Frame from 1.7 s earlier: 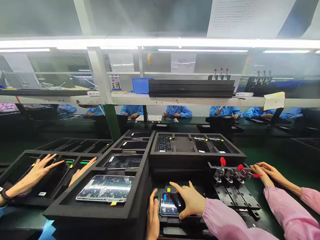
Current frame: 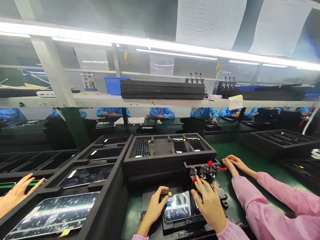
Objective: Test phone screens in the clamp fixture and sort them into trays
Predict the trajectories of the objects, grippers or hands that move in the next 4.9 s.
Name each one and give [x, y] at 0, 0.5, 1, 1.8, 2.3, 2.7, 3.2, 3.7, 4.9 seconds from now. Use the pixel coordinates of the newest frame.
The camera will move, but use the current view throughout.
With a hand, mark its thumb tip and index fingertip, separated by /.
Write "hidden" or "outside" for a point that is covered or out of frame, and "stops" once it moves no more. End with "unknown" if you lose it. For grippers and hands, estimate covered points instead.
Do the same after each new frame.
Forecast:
red-handled toggle clamp lever: [195, 180] [195, 182] [195, 182] [195, 182] [195, 182] [195, 180] [196, 181] [196, 181] [198, 162]
red-handled toggle clamp lever: [210, 164] [210, 164] [210, 164] [210, 164] [210, 164] [210, 164] [210, 164] [210, 164] [213, 180]
left hand: [168, 196]/[170, 192] [162, 181]/[166, 184] [162, 181]/[165, 184] [161, 183]/[165, 184] [163, 184]/[165, 184] [167, 231]/[161, 193] [166, 235]/[164, 194] [165, 234]/[165, 195] [180, 230]/[178, 195]
right hand: [195, 194]/[196, 179] [187, 139]/[185, 140] [181, 137]/[181, 137] [177, 136]/[177, 135] [187, 150]/[184, 147] [194, 183]/[198, 186] [194, 182]/[199, 185] [194, 182]/[199, 185] [214, 193]/[215, 179]

